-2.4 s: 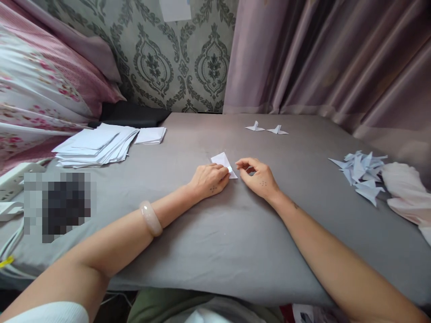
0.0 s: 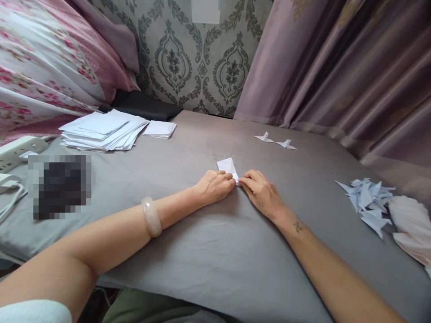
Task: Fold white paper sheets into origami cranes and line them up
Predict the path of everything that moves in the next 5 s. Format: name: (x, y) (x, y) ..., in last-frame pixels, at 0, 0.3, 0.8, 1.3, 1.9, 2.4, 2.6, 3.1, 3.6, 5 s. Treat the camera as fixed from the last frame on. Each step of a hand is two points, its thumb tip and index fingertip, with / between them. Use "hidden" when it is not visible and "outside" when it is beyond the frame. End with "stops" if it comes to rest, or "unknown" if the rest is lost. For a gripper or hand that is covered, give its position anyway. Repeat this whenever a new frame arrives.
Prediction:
left hand: (233, 183)/(227, 186) (236, 183)/(227, 186) (233, 184)/(228, 186) (231, 186)/(224, 189) (230, 189)/(230, 189) (236, 191)/(237, 185) (228, 181)/(229, 180) (217, 171)/(223, 151) (221, 175)/(228, 175) (229, 181)/(223, 187)
right hand: (241, 183)/(237, 184) (240, 182)/(238, 185) (244, 184)/(238, 179) (242, 183)/(237, 187) (248, 191)/(237, 188) (249, 183)/(243, 182) (238, 183)/(240, 183) (236, 182)/(238, 178) (250, 180)/(244, 173) (240, 187)/(237, 184)

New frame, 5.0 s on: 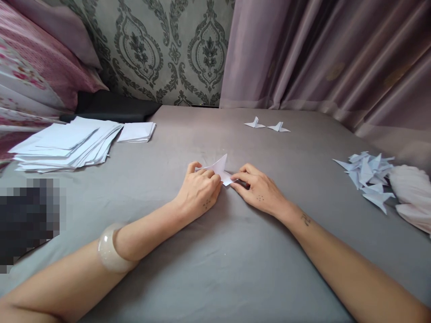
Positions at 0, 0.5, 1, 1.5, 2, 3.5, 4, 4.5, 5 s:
left hand: (221, 181)/(216, 187) (223, 178)/(217, 183) (217, 186)/(218, 181) (209, 187)/(214, 188) (205, 188)/(208, 193) (220, 177)/(226, 173) (223, 188)/(228, 185) (227, 189)/(234, 182) (228, 186)/(226, 185)
right hand: (235, 184)/(231, 181) (234, 177)/(233, 180) (238, 185)/(226, 185) (231, 192)/(219, 185) (231, 192)/(218, 185) (237, 189)/(225, 186) (247, 190)/(230, 189) (256, 192)/(239, 196) (244, 178)/(239, 178)

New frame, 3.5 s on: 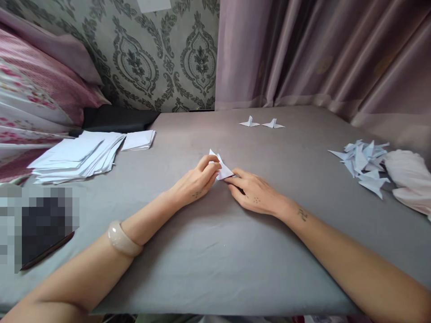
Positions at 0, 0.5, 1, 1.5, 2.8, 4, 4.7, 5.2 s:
left hand: (216, 175)/(222, 171) (219, 185)/(225, 183) (224, 186)/(231, 179) (224, 183)/(223, 182) (219, 178)/(221, 175) (218, 176)/(218, 177) (221, 186)/(223, 188) (227, 190)/(231, 185)
right hand: (233, 186)/(222, 183) (242, 185)/(227, 185) (251, 187)/(236, 192) (240, 174)/(235, 175) (233, 178)/(232, 179) (235, 186)/(225, 188) (246, 194)/(238, 197) (255, 199)/(237, 195)

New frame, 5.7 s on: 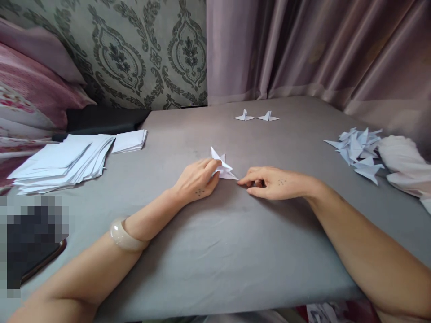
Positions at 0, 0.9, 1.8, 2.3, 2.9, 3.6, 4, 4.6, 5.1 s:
partly folded white paper: (223, 167) (220, 155) (223, 160) (227, 160) (227, 160) (227, 163) (225, 166) (226, 181) (225, 183)
left hand: (218, 173)/(221, 167) (208, 155)/(209, 160) (220, 169)/(213, 148) (220, 167)/(218, 161) (221, 167)/(222, 165) (224, 173)/(223, 173) (224, 174)/(221, 173) (227, 176)/(221, 177) (228, 175)/(222, 176)

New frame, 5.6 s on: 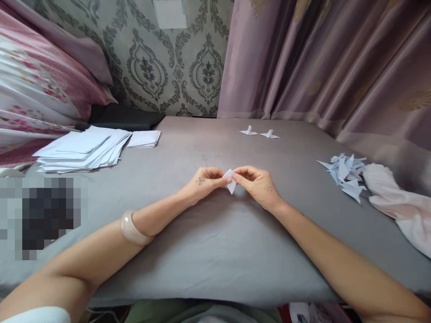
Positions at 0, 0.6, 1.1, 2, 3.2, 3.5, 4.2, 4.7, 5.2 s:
partly folded white paper: (230, 180) (229, 177) (231, 184) (229, 173) (226, 176) (228, 177) (223, 181) (212, 160) (216, 169)
left hand: (233, 180)/(229, 182) (235, 182)/(230, 181) (236, 182)/(231, 185) (230, 176)/(229, 178) (217, 174)/(218, 176) (213, 172)/(215, 173) (210, 169)/(212, 169) (204, 162)/(203, 163) (207, 165)/(215, 164)
right hand: (232, 176)/(233, 175) (233, 175)/(233, 174) (232, 177)/(231, 181) (233, 175)/(232, 176) (231, 178)/(226, 178) (234, 180)/(228, 179) (231, 183)/(224, 181) (219, 162)/(214, 164) (224, 169)/(215, 166)

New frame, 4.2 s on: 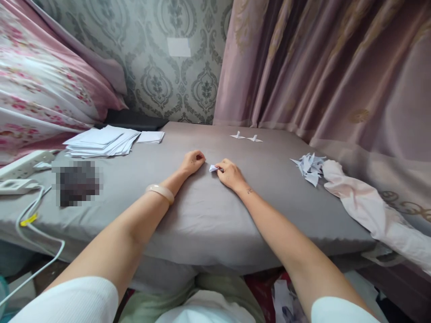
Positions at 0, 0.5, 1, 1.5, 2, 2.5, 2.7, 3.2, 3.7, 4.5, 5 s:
partly folded white paper: (213, 169) (206, 153) (208, 160) (208, 158) (208, 158) (208, 158) (208, 158) (207, 158) (207, 157) (209, 155) (206, 148)
left hand: (204, 160)/(205, 161) (199, 154)/(198, 155) (201, 157)/(208, 156) (204, 157)/(207, 158) (204, 156)/(204, 158) (204, 156)/(204, 158) (203, 156)/(205, 156) (199, 161)/(203, 163) (200, 160)/(210, 156) (211, 161)/(208, 162) (203, 146)/(207, 148)
right hand: (219, 170)/(214, 169) (211, 154)/(207, 156) (215, 160)/(208, 158) (212, 158)/(209, 157) (212, 155)/(212, 159) (212, 156)/(213, 159) (212, 156)/(213, 157) (212, 159)/(205, 158) (214, 158)/(207, 159) (221, 157)/(214, 159) (214, 145)/(213, 150)

